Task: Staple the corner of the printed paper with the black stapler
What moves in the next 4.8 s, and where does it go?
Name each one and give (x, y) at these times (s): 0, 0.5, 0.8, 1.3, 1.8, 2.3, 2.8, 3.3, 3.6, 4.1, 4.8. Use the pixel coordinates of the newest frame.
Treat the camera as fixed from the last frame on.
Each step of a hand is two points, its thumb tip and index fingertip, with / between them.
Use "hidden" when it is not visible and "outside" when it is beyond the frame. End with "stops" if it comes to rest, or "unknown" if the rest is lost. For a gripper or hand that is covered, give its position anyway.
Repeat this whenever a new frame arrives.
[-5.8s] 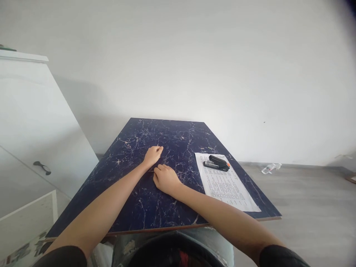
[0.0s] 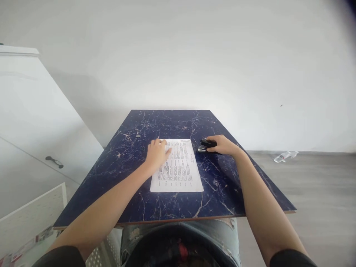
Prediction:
black stapler: (208, 145) (205, 146) (205, 146) (205, 147) (204, 150) (201, 158) stops
printed paper: (177, 164) (175, 163) (174, 162) (173, 160) (169, 153) (170, 150) stops
left hand: (170, 149)/(165, 145) (163, 155)/(157, 153) (176, 156)/(173, 156) (196, 191)/(191, 177) (188, 174)/(187, 175) (185, 167)/(188, 167) stops
right hand: (208, 148)/(206, 145) (206, 149)/(203, 146) (206, 150)/(205, 147) (206, 150)/(204, 146) (206, 153)/(205, 150) (202, 164)/(205, 159) (201, 162)/(202, 159) (192, 143)/(187, 147) (190, 144)/(188, 151) (188, 148)/(188, 150) (191, 146)/(193, 153)

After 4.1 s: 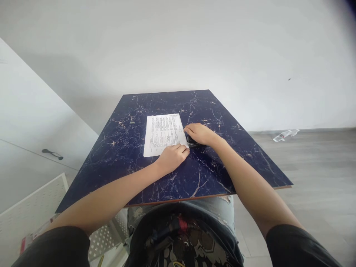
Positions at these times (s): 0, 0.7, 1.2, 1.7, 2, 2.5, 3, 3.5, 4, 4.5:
black stapler: (196, 140) (196, 140) (196, 140) (196, 140) (196, 140) (196, 140) (196, 141) (196, 144) (197, 141) (204, 139)
right hand: (183, 132)/(185, 134) (187, 130)/(189, 137) (187, 130)/(189, 137) (187, 130)/(189, 137) (187, 130)/(189, 137) (187, 130)/(189, 138) (186, 131)/(189, 137) (187, 135)/(189, 139) (188, 129)/(190, 137) (197, 128)/(196, 133)

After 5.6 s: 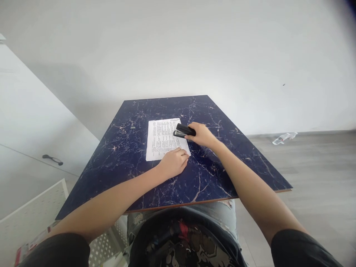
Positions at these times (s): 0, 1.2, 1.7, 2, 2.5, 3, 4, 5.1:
black stapler: (185, 131) (173, 138) (172, 139) (172, 139) (168, 133) (169, 132) (171, 138) (170, 139)
left hand: (187, 159)/(189, 159) (182, 150)/(185, 154) (145, 130)/(151, 131) (147, 130)/(154, 133) (145, 126)/(155, 127) (149, 129)/(151, 133) (165, 139)/(169, 141) (171, 140)/(173, 139)
right hand: (187, 136)/(190, 134) (180, 133)/(177, 136) (179, 132)/(177, 135) (175, 143)/(176, 139) (179, 138)/(173, 134) (178, 136)/(175, 130) (170, 142)/(178, 138) (173, 142)/(172, 136)

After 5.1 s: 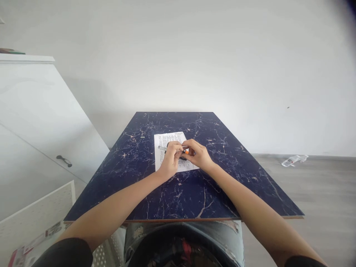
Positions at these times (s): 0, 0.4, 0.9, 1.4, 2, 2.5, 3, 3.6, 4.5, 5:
strip of staples: hidden hidden hidden hidden (159, 137) (161, 141) (160, 142) (162, 142) (165, 146) (159, 141)
left hand: (180, 152)/(183, 152) (181, 151)/(182, 146) (144, 140)/(146, 134) (143, 145)/(148, 141) (158, 139)/(161, 137) (164, 142)/(164, 141) (163, 141)/(164, 141) (166, 143)/(167, 141) (169, 150)/(169, 145) (164, 143)/(164, 142)
right hand: (182, 154)/(181, 148) (184, 152)/(180, 151) (212, 141)/(212, 143) (219, 140)/(216, 138) (216, 139)/(211, 138) (214, 141)/(208, 140) (196, 144)/(194, 142) (184, 157)/(182, 152) (187, 156)/(186, 152) (187, 156)/(186, 151)

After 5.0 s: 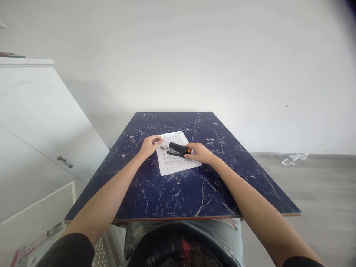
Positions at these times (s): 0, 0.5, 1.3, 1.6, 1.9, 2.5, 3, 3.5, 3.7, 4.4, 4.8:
strip of staples: (157, 141) (164, 147) (161, 141) (162, 141) (163, 142) (162, 143) (164, 146) stops
left hand: (162, 142)/(162, 142) (166, 149)/(168, 148) (163, 142)/(164, 143) (163, 142)/(164, 143) (162, 141)/(167, 141) (166, 145)/(166, 143) (166, 147)/(165, 147) stops

